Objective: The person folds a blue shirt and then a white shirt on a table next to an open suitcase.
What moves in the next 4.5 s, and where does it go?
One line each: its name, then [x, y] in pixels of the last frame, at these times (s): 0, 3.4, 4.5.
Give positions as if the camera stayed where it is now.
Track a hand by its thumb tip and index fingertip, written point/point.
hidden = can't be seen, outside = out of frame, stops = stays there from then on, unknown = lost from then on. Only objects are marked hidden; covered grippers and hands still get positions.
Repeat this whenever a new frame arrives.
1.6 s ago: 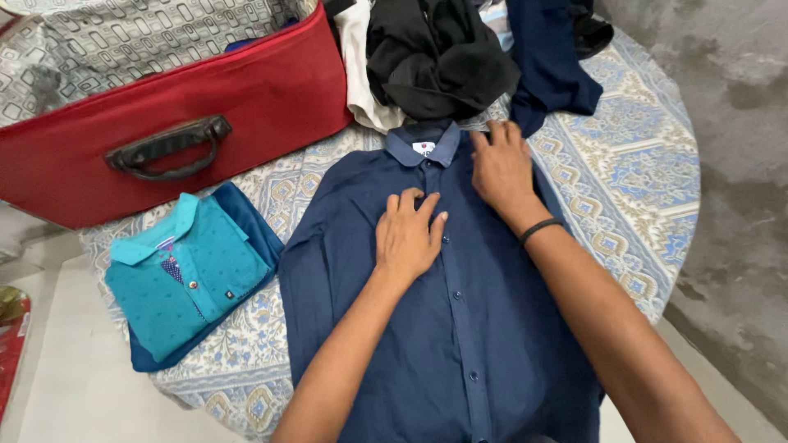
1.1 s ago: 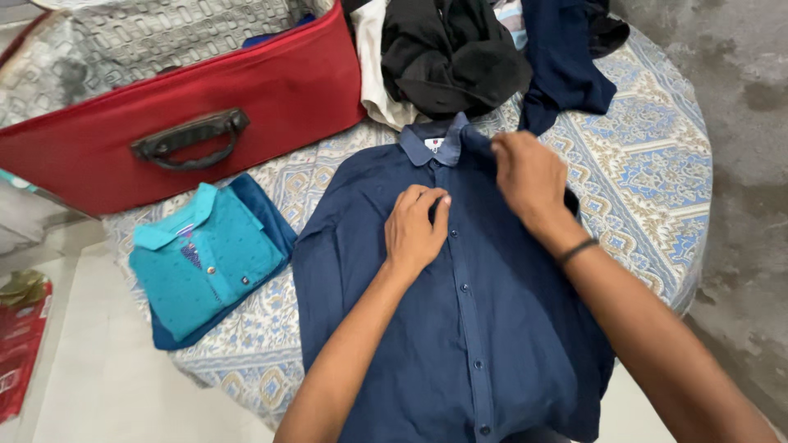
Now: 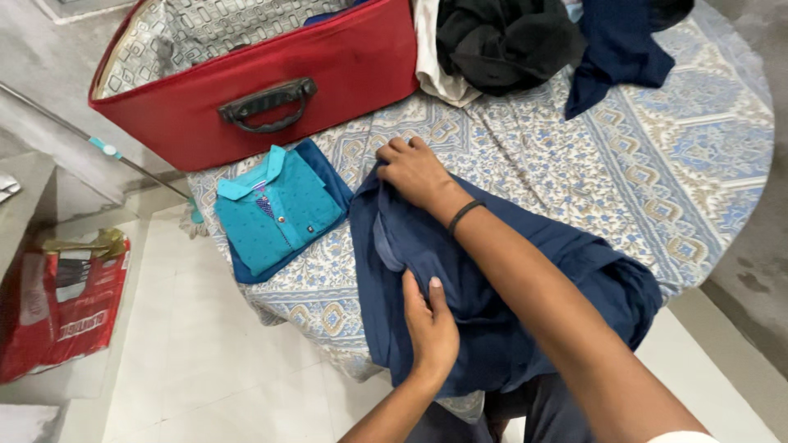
navy blue button-up shirt: [486, 295] outside [500, 267]
left hand: [436, 278]/[424, 257] [135, 158]/[120, 155] [475, 180]/[464, 153]
right hand: [392, 177]/[386, 178] outside [489, 179]/[497, 142]

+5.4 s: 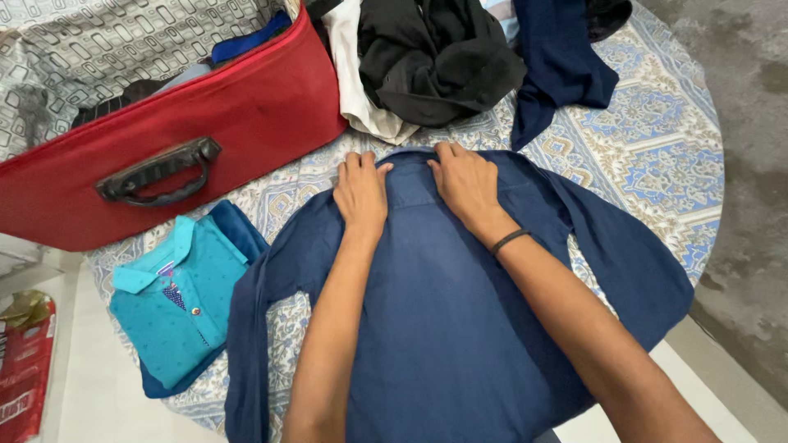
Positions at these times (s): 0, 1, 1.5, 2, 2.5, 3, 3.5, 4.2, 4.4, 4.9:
navy blue button-up shirt: [441, 302] [446, 318] [437, 316] [440, 319] [444, 308] [433, 321] [439, 323] [449, 332] [454, 322] [450, 334]
left hand: [390, 164]/[372, 157] [410, 251]/[390, 216] [380, 320]/[352, 284] [302, 284]/[304, 265] [300, 294]/[303, 266] [324, 439]/[316, 441] outside outside/[400, 405] outside/[397, 399] [446, 395]/[425, 375]
right hand: [429, 164]/[440, 152] [450, 259]/[450, 213] [462, 321]/[466, 267] [400, 367]/[395, 309] [388, 379]/[385, 321] [342, 402]/[311, 383] [326, 379]/[304, 360] [470, 417]/[464, 363] [534, 401]/[532, 350] [549, 368]/[546, 334]

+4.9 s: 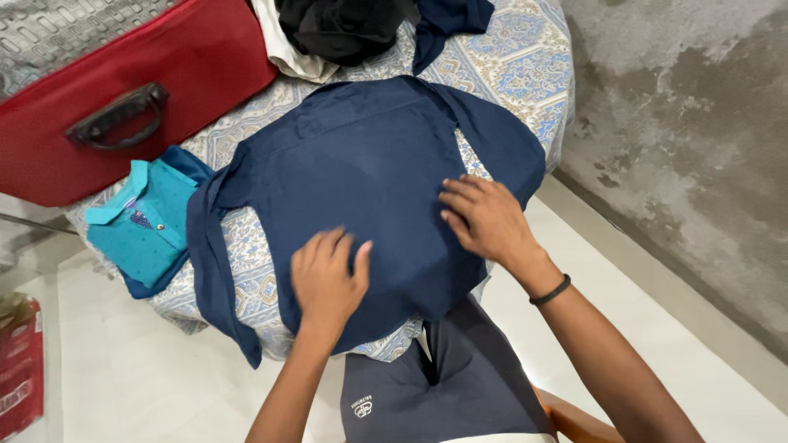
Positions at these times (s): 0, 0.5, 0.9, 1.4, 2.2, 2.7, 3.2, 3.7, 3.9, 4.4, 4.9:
left hand: [367, 246]/[351, 236] [430, 220]/[418, 183] [466, 179]/[463, 172] [504, 154]/[466, 160] [392, 205]/[380, 183] [433, 260]/[435, 245] [472, 273]/[446, 244] [467, 282]/[445, 281] [416, 205]/[404, 222] [390, 82]/[376, 94] [388, 83]/[376, 88]
right hand: [446, 217]/[444, 196] [454, 206]/[454, 168] [539, 180]/[560, 157] [549, 164]/[544, 170] [463, 121]/[436, 133] [450, 103]/[436, 118] [454, 107]/[439, 128] [458, 129]/[458, 129] [457, 127]/[463, 126] [415, 142]/[422, 104] [412, 169]/[412, 127]

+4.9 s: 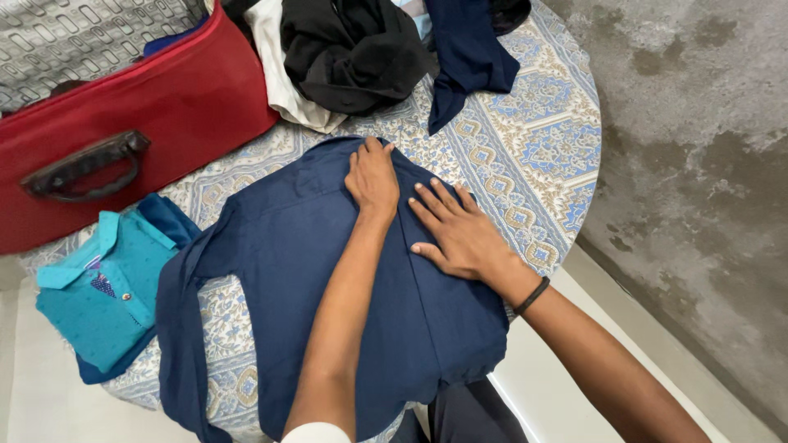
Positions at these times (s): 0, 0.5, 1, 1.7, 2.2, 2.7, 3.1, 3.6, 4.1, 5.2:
navy blue button-up shirt: [363, 271] [359, 265] [360, 265] [367, 284] [358, 277] [359, 278] [369, 296] [361, 295] [353, 284] [359, 292]
left hand: [390, 145]/[377, 149] [418, 167]/[395, 141] [421, 171]/[411, 144] [447, 296]/[439, 264] [455, 392]/[429, 368] [468, 424]/[464, 414] [455, 433]/[449, 414] [448, 345]/[446, 341] [436, 321]/[436, 314] [452, 315]/[451, 282]
right hand: [413, 249]/[415, 200] [417, 265]/[420, 213] [426, 238]/[441, 192] [457, 313]/[463, 267] [468, 371]/[488, 348] [511, 412]/[521, 380] outside [479, 335]/[470, 314] [466, 289]/[480, 290] [461, 288]/[476, 267]

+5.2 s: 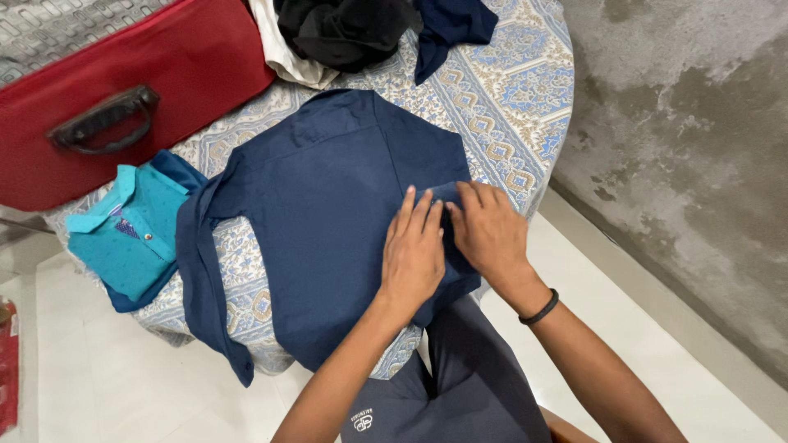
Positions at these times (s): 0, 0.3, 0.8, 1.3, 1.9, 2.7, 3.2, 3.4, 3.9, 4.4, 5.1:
navy blue button-up shirt: [357, 215] [357, 214] [350, 221] [337, 220] [329, 215] [342, 212] [345, 207] [348, 207] [365, 203] [367, 208] [360, 203]
left hand: [441, 231]/[438, 202] [440, 240]/[430, 195] [420, 235]/[405, 198] [274, 242]/[262, 223] [189, 288]/[177, 283] [252, 374]/[228, 340] [320, 349]/[307, 335] [320, 379]/[314, 349] [345, 354]/[322, 362] [235, 209]/[235, 216] [254, 204]/[242, 211]
right hand: [447, 207]/[459, 188] [432, 233]/[441, 194] [417, 245]/[433, 194] [299, 280]/[296, 222] [196, 252]/[210, 233] [242, 166]/[267, 147] [284, 158]/[291, 158] [291, 166]/[296, 156] [286, 173]/[286, 161] [290, 148]/[297, 137] [288, 157]/[298, 127]

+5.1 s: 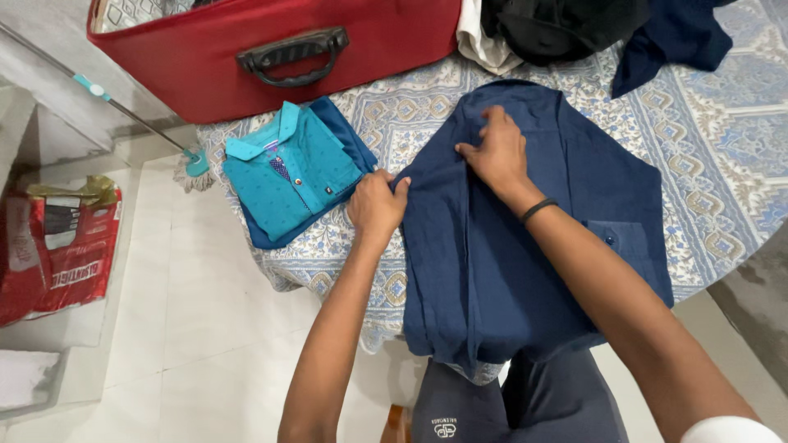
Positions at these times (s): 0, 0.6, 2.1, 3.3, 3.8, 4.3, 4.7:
navy blue button-up shirt: [520, 212] [516, 224] [522, 223] stops
left hand: [407, 180]/[391, 184] [434, 183]/[428, 170] [465, 201]/[457, 177] [460, 263]/[459, 241] [478, 297]/[467, 257] [495, 311]/[462, 254] [464, 293]/[467, 259]
right hand: [461, 143]/[483, 115] [456, 302]/[482, 280] [454, 348]/[454, 343] [448, 367]/[451, 371] [465, 356]/[455, 357] [455, 348]/[459, 349] [471, 354]/[458, 364]

